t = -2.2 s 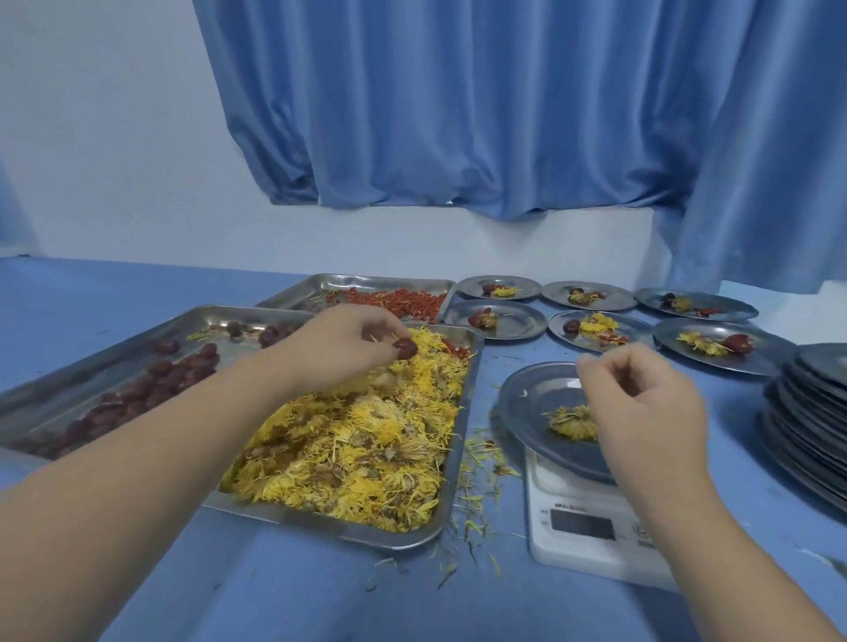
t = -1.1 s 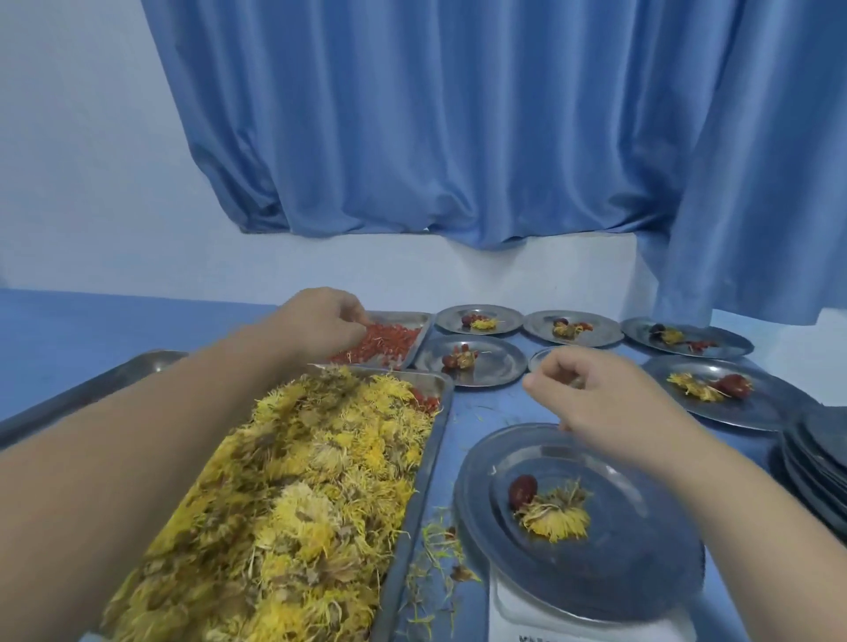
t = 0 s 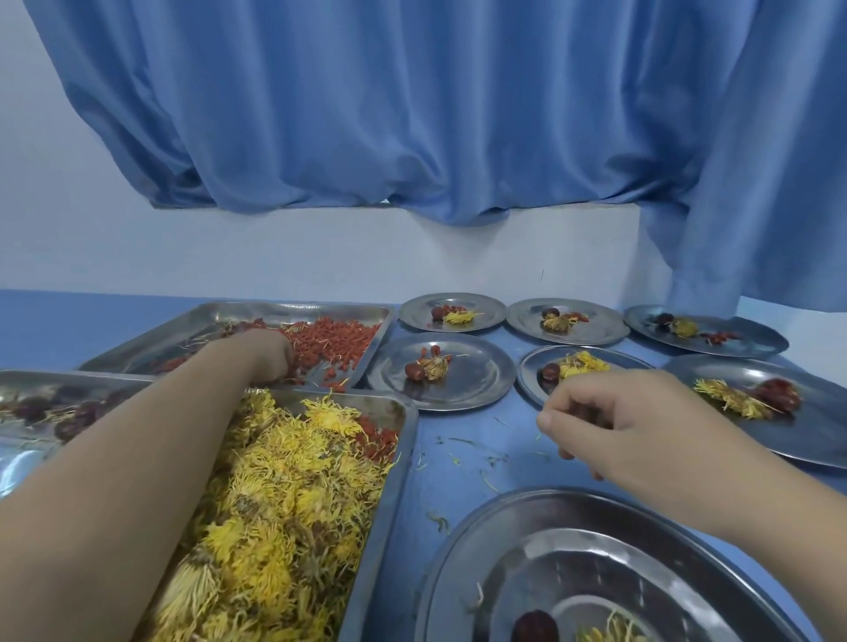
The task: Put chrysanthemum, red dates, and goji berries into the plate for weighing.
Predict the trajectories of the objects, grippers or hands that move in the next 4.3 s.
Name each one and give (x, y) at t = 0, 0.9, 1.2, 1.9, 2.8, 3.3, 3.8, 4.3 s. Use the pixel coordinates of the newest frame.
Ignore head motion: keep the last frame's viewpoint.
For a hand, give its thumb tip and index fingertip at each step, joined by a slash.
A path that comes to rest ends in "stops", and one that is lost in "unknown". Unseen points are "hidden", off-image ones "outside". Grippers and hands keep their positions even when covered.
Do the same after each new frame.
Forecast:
pinch of goji berries: hidden hidden (305, 329) (547, 462) (602, 610) stops
left hand: (272, 367)/(289, 374) (291, 346)/(305, 349) (296, 337)/(304, 334) (541, 451)/(558, 446) (595, 507)/(616, 497) (591, 521)/(610, 502) (456, 545)/(467, 544) (448, 563)/(464, 548)
right hand: (538, 413)/(554, 443) (541, 408)/(572, 446) (549, 397)/(579, 438) (741, 473)/(771, 539) outside outside outside outside

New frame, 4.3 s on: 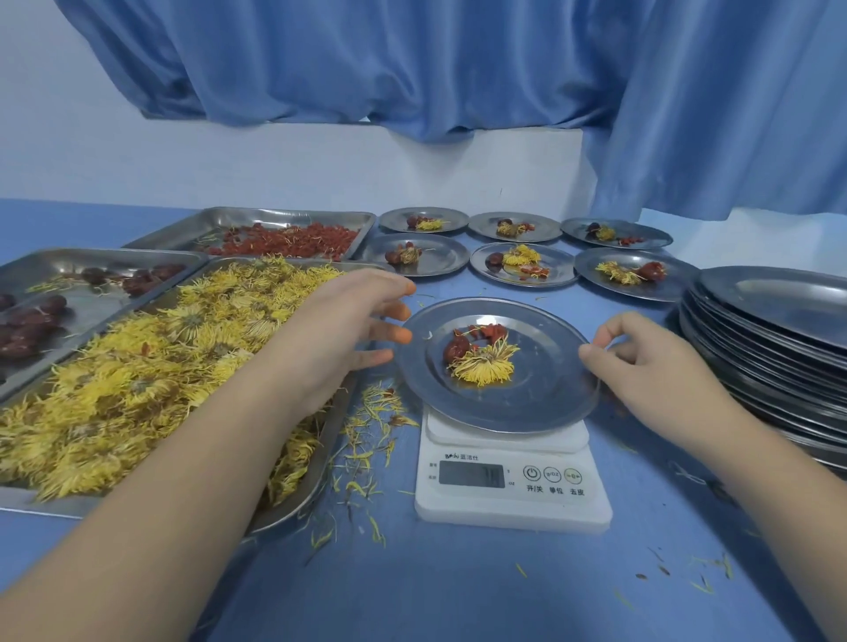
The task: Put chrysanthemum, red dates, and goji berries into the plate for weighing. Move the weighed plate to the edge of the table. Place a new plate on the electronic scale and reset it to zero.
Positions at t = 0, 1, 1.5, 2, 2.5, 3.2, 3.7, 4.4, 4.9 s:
round steel plate: (498, 364) (455, 208) (430, 209) (412, 209) (426, 213) stops
round steel plate: (783, 304) (783, 304) (783, 304) (783, 304) (783, 304) (783, 304) (786, 296) (501, 367) (504, 372)
red date: (457, 349) (415, 191) (401, 193) (391, 194) (340, 140) hidden hidden hidden hidden
pinch of goji berries: (491, 332) (445, 196) (432, 192) (417, 187) (401, 182) hidden hidden hidden hidden
left hand: (410, 281)/(418, 286) (263, 146)/(298, 155) (256, 173)/(286, 173) (255, 177)/(294, 176) (347, 195)/(370, 201) (416, 316)/(443, 316) (379, 316)/(406, 313) (329, 302)/(348, 291) (348, 307)/(365, 299)
right hand: (579, 347)/(595, 356) (508, 214)/(506, 204) unknown

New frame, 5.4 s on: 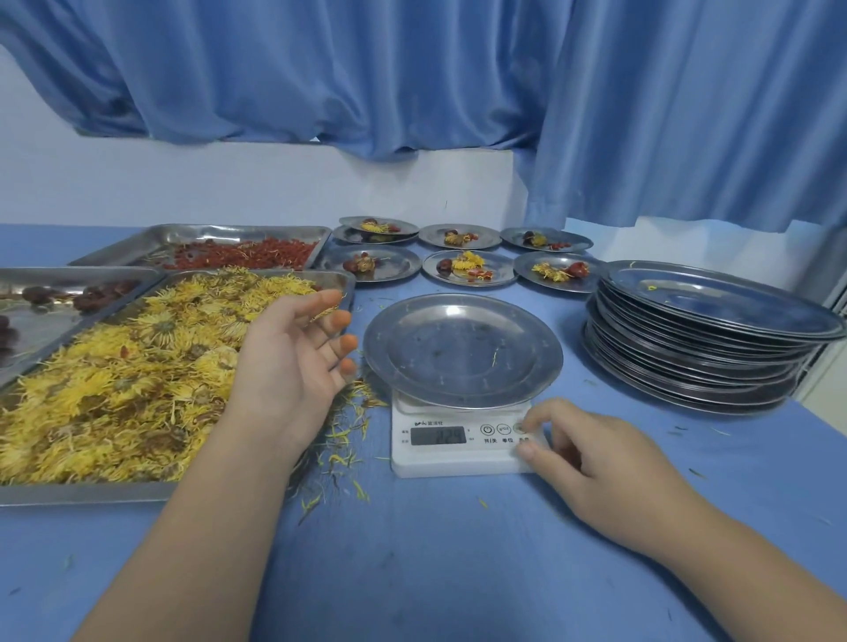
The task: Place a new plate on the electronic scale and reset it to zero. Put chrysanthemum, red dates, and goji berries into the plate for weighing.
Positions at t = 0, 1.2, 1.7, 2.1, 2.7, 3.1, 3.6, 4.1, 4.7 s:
yellow chrysanthemum clump: hidden hidden hidden (224, 308) (374, 281) (447, 359) stops
left hand: (324, 297)/(341, 296) (370, 315)/(388, 312) (243, 383)/(272, 353) (225, 307)/(247, 298) (366, 252)/(383, 250) (450, 305)/(465, 305) (314, 303)/(328, 304) (247, 305)/(264, 295) (182, 282)/(202, 277)
right hand: (521, 454)/(525, 433) (472, 345)/(479, 334) (465, 380)/(464, 367) (475, 369)/(476, 366) (498, 341)/(497, 340) (505, 330)/(507, 327) (428, 360)/(426, 370) (433, 377)/(450, 385) (329, 319)/(314, 323)

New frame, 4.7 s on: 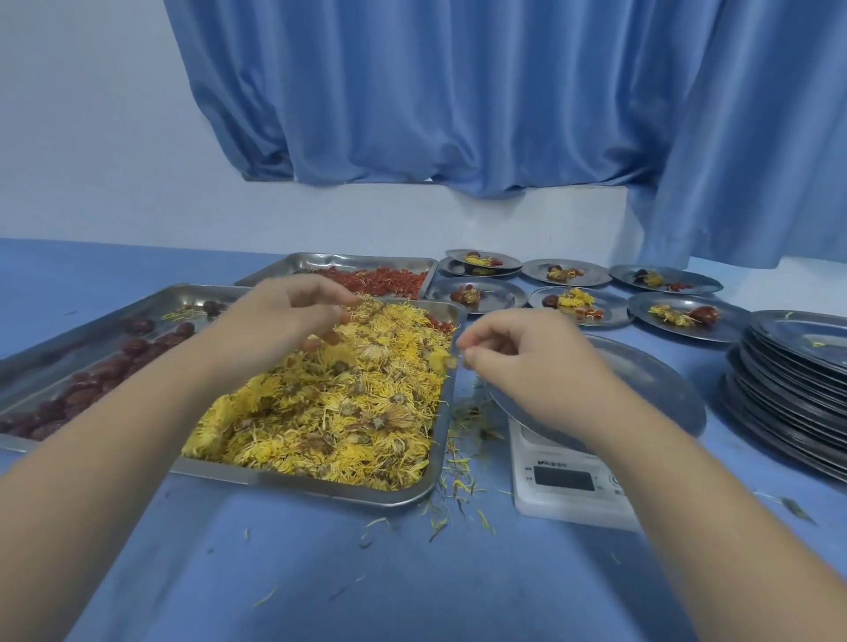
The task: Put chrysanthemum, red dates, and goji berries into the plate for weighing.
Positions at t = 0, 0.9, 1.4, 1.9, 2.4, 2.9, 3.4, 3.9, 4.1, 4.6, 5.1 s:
red date: hidden hidden hidden (497, 361) (532, 402) stops
pinch of goji berries: hidden hidden hidden hidden hidden hidden hidden hidden (385, 278) (424, 257) (556, 345)
left hand: (345, 309)/(361, 306) (164, 365)/(182, 367) (288, 309)/(296, 304) (505, 366)/(532, 350) (458, 293)/(472, 287) (388, 277)/(383, 282) (380, 297)/(379, 304) (375, 288)/(384, 289) (385, 281)/(386, 277) (434, 256)/(435, 250) (561, 338)/(573, 331)
right hand: (467, 351)/(456, 354) (424, 387)/(411, 386) (528, 320)/(512, 316) (609, 303)/(596, 295) (542, 254)/(536, 264) (554, 278)/(549, 281) (562, 274)/(556, 283) (569, 269)/(566, 280) (571, 267)/(570, 282) (574, 252)/(573, 267) (659, 327)/(656, 339)

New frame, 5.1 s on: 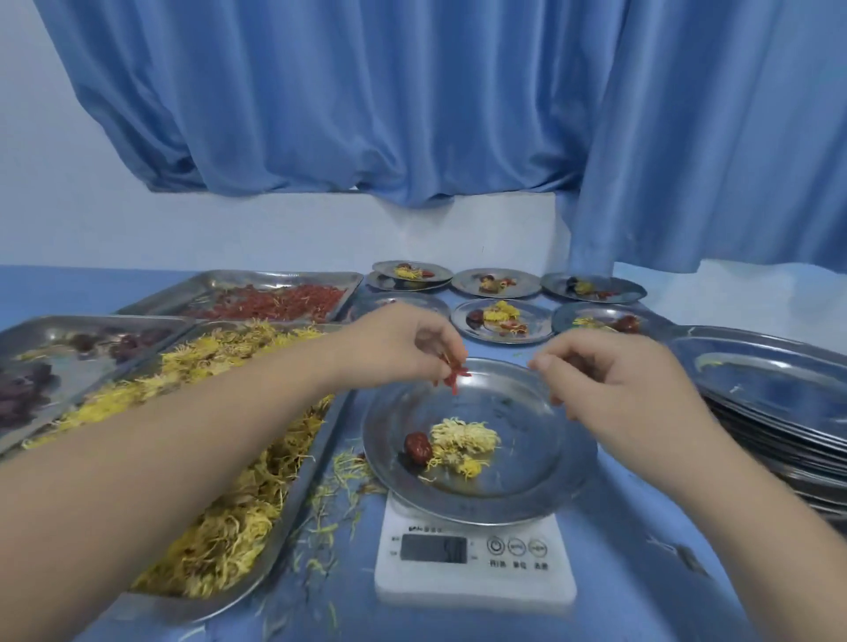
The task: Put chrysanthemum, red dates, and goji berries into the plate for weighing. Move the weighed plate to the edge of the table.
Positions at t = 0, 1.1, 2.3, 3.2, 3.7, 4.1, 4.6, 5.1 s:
round steel plate: (479, 439) (479, 439) (479, 439) (476, 433) (462, 402) (398, 283) (389, 299) (380, 303)
yellow chrysanthemum clump: (462, 445) (462, 445) (462, 445) (462, 445) (448, 409) (384, 288) (379, 302) (372, 306)
red date: (418, 447) (418, 447) (418, 447) (418, 447) (404, 413) (349, 288) (357, 301) (350, 304)
pinch of goji berries: (454, 375) (452, 404) (452, 404) (452, 404) (439, 378) (390, 274) (392, 296) (387, 301)
left hand: (450, 370)/(463, 362) (465, 358)/(471, 345) (447, 362)/(464, 348) (316, 358)/(339, 352) (286, 340)/(312, 328) (229, 327)/(269, 314) (219, 329)/(260, 313) (224, 327)/(261, 314)
right hand: (538, 361)/(533, 377) (552, 401)/(547, 417) (552, 403)/(542, 415) (571, 433)/(589, 445) (554, 410)/(578, 408) (465, 294)/(462, 286) (433, 313)/(439, 304) (408, 317)/(412, 312)

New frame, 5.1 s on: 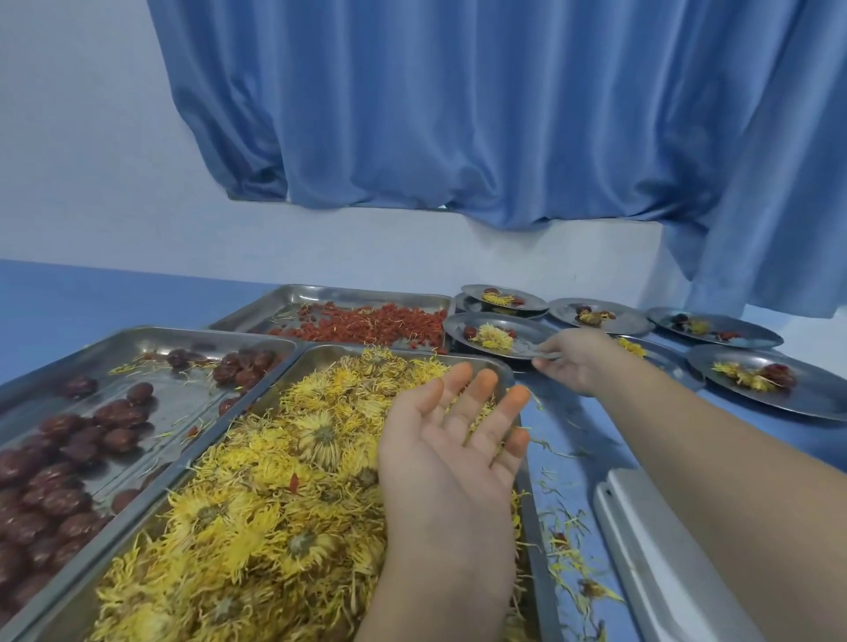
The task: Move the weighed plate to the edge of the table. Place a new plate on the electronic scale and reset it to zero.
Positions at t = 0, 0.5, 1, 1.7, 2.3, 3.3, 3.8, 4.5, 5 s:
small round steel plate: outside outside outside outside (749, 520) stops
left hand: (443, 372)/(479, 357) (677, 457)/(682, 443) (694, 540)/(749, 555) (671, 525)/(731, 540) (609, 460)/(642, 442) (629, 480)/(664, 476) (635, 490)/(667, 489) (556, 389)/(610, 384) (440, 401)/(473, 393)
right hand: (535, 353)/(539, 347) (696, 381)/(686, 381) outside outside outside outside outside outside outside

